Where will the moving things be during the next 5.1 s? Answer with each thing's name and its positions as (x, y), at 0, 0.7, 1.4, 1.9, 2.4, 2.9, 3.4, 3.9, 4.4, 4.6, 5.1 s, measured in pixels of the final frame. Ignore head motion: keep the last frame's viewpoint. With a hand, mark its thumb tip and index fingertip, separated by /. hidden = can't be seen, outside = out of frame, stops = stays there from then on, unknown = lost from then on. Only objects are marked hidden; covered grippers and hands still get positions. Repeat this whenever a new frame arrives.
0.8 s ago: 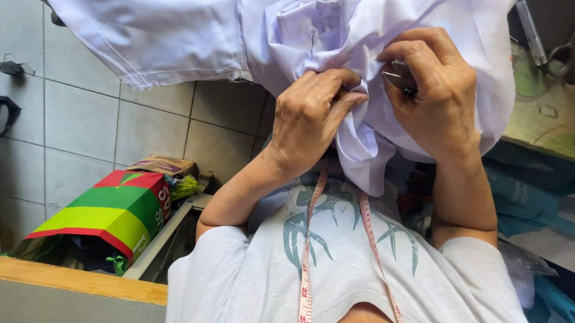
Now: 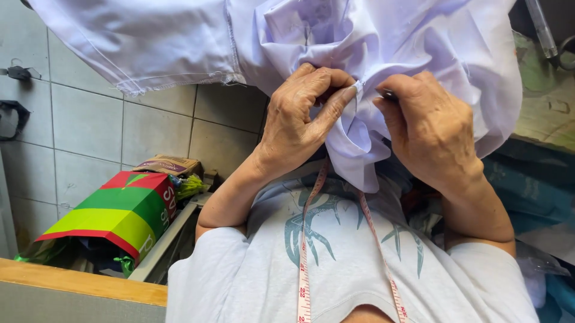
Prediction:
small dark metal thread snips: (388, 94) (373, 88) (385, 87) (378, 87) (371, 86) (370, 85) (364, 85) (394, 84) (407, 70) (431, 71) hidden
right hand: (380, 95)/(386, 86) (367, 90)/(374, 83) (384, 76)/(379, 68) (375, 85)/(379, 76) (374, 81)/(375, 76) (369, 87)/(373, 75) (383, 80)/(373, 68) (380, 82)/(384, 67) (375, 64)/(383, 69) (390, 67)/(400, 67) (426, 215)/(429, 218)

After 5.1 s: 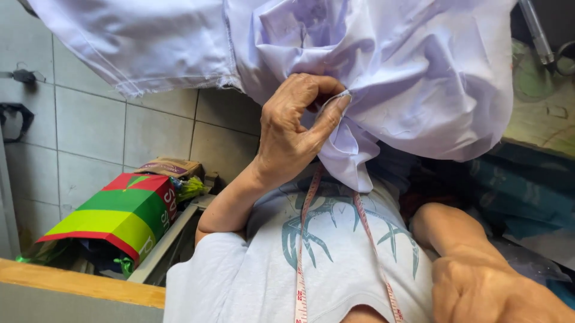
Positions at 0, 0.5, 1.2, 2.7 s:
small dark metal thread snips: hidden hidden (378, 79) (350, 96)
left hand: (345, 98)/(341, 96) (343, 92)/(337, 86) (336, 89)/(331, 94) (335, 97)/(333, 95)
right hand: (420, 220)/(423, 222) (398, 236)/(421, 231) (356, 68)/(361, 69) (354, 98)/(357, 90)

